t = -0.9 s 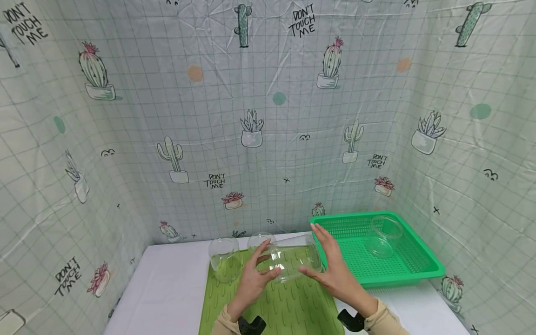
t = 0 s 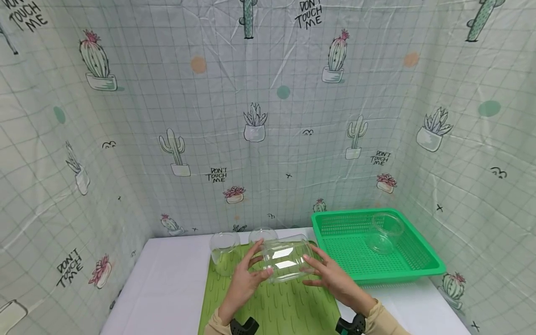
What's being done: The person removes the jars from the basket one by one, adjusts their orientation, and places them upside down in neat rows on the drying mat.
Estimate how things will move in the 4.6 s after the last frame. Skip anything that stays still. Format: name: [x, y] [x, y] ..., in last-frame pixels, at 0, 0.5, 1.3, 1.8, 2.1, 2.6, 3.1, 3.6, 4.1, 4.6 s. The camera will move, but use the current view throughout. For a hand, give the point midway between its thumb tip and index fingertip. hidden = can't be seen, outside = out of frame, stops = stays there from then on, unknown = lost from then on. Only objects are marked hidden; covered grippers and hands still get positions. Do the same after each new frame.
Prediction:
clear plastic jar: [287, 261] [286, 263] [277, 262] [251, 274] [237, 282] [231, 285] stops
left hand: [270, 252] [267, 258] [241, 300] [232, 326] stops
right hand: [309, 247] [304, 252] [290, 250] [255, 267] [239, 276] [232, 280] [234, 280] [240, 280] [259, 272] [309, 244]

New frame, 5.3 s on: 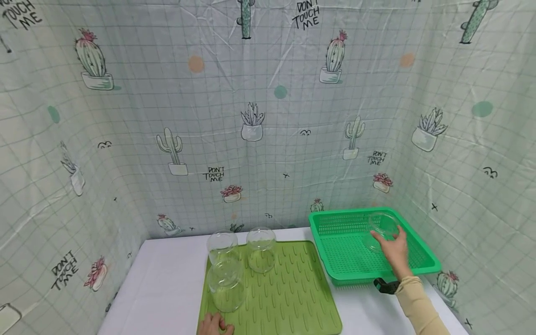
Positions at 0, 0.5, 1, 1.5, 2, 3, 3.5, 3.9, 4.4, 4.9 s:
clear plastic jar: [382, 233] [379, 233] [379, 233] [378, 233] [378, 233] [351, 225] [325, 230] [314, 243] [309, 248] [306, 253]
left hand: [231, 324] [229, 323] [229, 323] [229, 322] [229, 322] [228, 322] [228, 322] [228, 321] [263, 283] [285, 243]
right hand: [386, 227] [395, 226] [388, 226] [385, 226] [385, 223] [354, 215] [327, 230] [313, 243] [307, 249] [305, 253]

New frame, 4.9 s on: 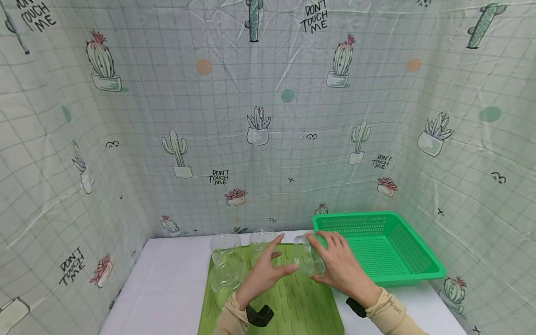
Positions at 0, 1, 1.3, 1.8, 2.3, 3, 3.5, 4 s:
clear plastic jar: [312, 256] [309, 260] [309, 262] [306, 262] [301, 266] [297, 267] [291, 273] [276, 278]
left hand: [290, 246] [297, 251] [290, 251] [285, 252] [282, 260] [278, 285] [267, 329] unknown
right hand: [309, 256] [305, 260] [326, 235] [329, 243] [320, 248] [309, 250] [287, 263] [273, 273]

